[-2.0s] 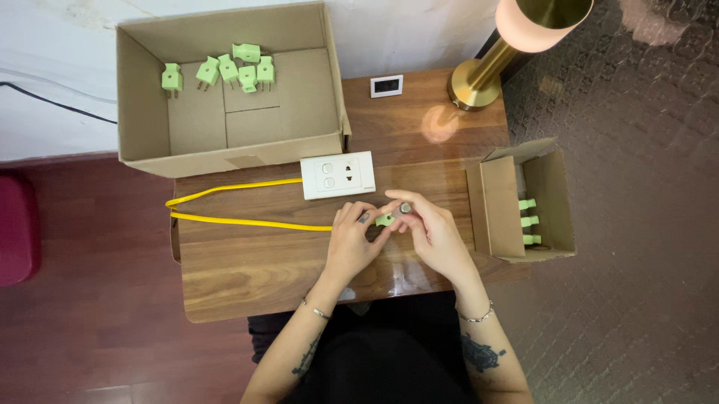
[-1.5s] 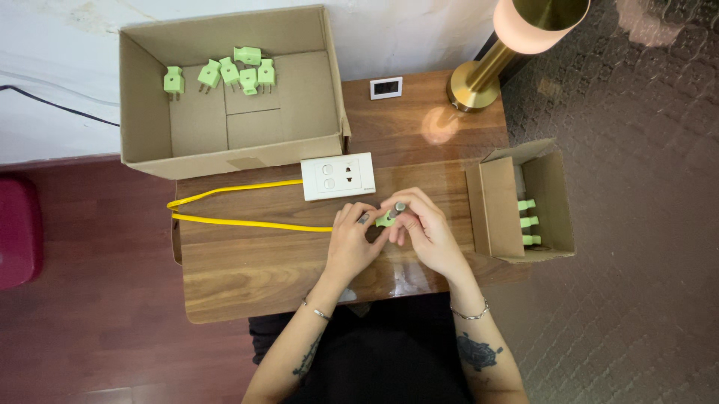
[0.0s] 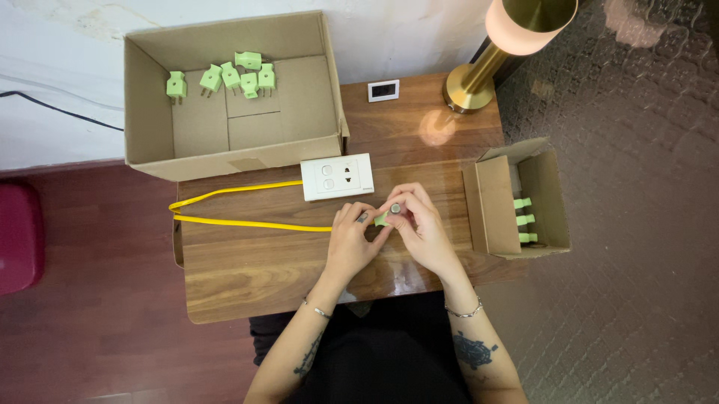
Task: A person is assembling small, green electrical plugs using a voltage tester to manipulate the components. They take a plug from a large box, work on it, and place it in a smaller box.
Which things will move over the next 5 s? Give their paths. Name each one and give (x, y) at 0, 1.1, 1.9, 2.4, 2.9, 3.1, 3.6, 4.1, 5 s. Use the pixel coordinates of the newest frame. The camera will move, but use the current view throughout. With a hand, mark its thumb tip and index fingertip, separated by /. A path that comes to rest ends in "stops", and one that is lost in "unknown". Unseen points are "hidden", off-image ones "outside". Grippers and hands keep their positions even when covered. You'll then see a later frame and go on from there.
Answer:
right hand: (385, 214)/(382, 209) (400, 208)/(385, 188) (398, 210)/(383, 191) (391, 214)/(389, 208) (382, 224)/(386, 195) (385, 217)/(384, 208) (383, 220)/(389, 203) (388, 211)/(385, 190) (397, 209)/(384, 190)

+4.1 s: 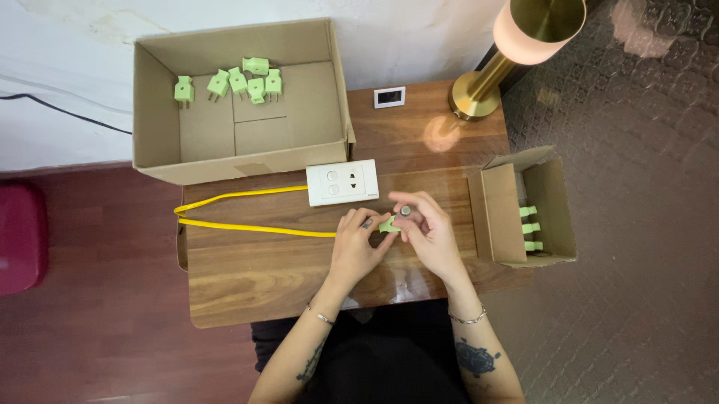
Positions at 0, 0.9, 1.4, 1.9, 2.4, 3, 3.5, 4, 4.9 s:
voltage tester screwdriver: (403, 212) (400, 213) (410, 218) (408, 209) (422, 210) (432, 180) stops
right hand: (394, 218)/(391, 196) (403, 216)/(390, 196) (390, 224)/(396, 215) (405, 219)/(397, 192) (417, 209)/(418, 200) (436, 198)/(441, 197) (421, 210)/(420, 196) (412, 218)/(405, 207) (395, 240)/(394, 222)

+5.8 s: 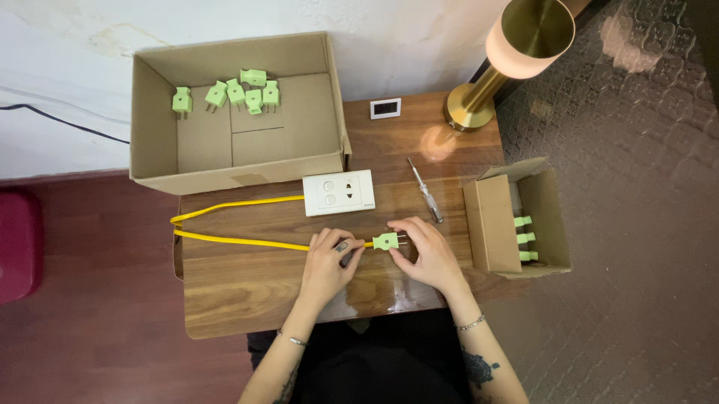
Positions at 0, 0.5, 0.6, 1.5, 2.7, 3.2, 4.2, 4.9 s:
green plug cover: (385, 241) (386, 241) (386, 242) (400, 219) (399, 211) stops
right hand: (391, 252)/(388, 229) (390, 252)/(387, 233) (390, 252)/(387, 233) (406, 224)/(402, 208) (406, 224)/(399, 215) (409, 234)/(405, 232) (410, 232)/(407, 233) (408, 240)/(404, 238)

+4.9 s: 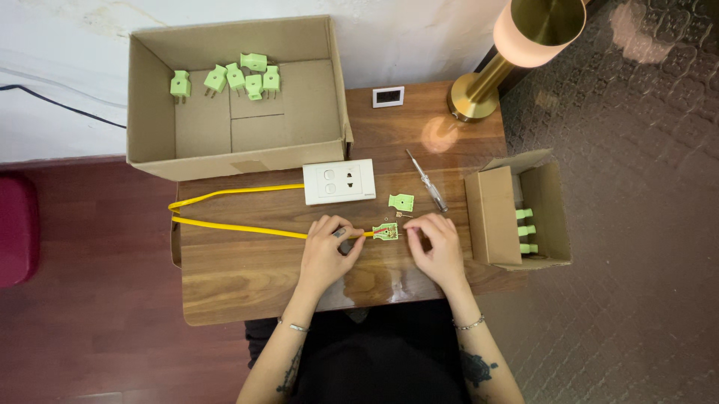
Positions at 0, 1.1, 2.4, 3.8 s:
yellow cable: (225, 227) (225, 228) (225, 236) (221, 242)
left hand: (360, 239)/(361, 237) (361, 239)/(361, 237) (337, 248)/(343, 244) (322, 221)/(324, 220)
right hand: (408, 230)/(405, 228) (409, 232)/(407, 231) (391, 242)/(393, 226) (392, 241)/(393, 225)

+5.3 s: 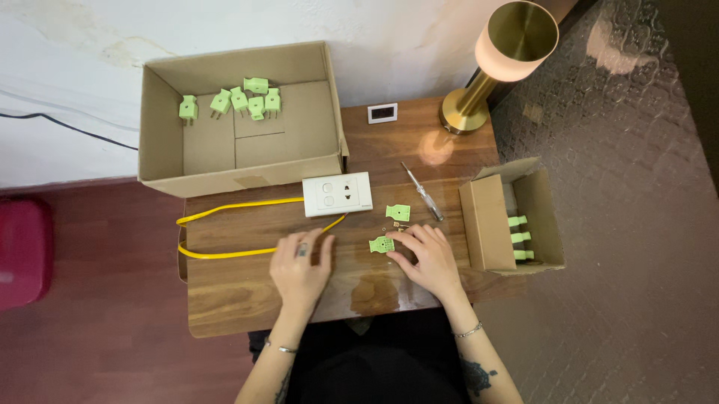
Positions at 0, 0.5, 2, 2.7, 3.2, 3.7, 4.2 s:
metal plug pin: (403, 229) (403, 230) (395, 243) stops
left hand: (330, 237)/(323, 232) (379, 252)/(372, 235) (381, 253)/(378, 236) stops
right hand: (388, 253)/(388, 237) (406, 236)/(404, 232) (396, 248)/(395, 246) (395, 247)/(394, 243) (410, 230)/(407, 225) (405, 233)/(404, 232) (399, 237)/(398, 234)

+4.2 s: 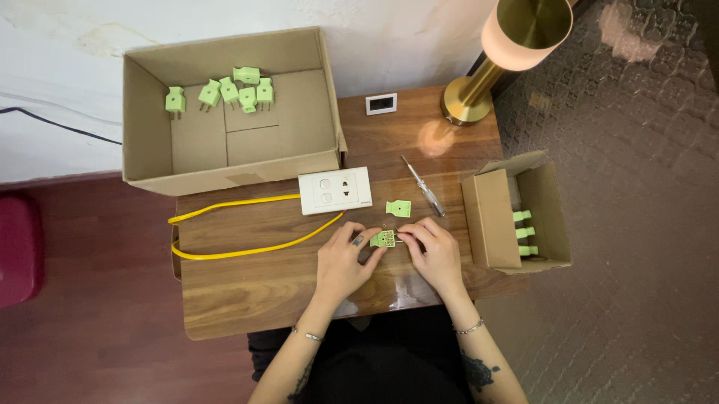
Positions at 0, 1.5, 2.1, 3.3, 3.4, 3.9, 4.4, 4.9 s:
green plug cover: (399, 208) (403, 207) (414, 207) (384, 241) (384, 241) (384, 242) stops
left hand: (382, 250)/(379, 234) (382, 250)/(379, 234) (381, 252)/(379, 235) (377, 254)/(376, 236) (377, 254)/(376, 236) (378, 249)/(377, 242) (377, 257)/(379, 248) (365, 242)/(377, 235)
right hand: (401, 234)/(399, 231) (405, 215)/(409, 199) (413, 217)/(419, 201) (386, 249)/(385, 233) (386, 249)/(385, 234) (390, 248)/(388, 238) stops

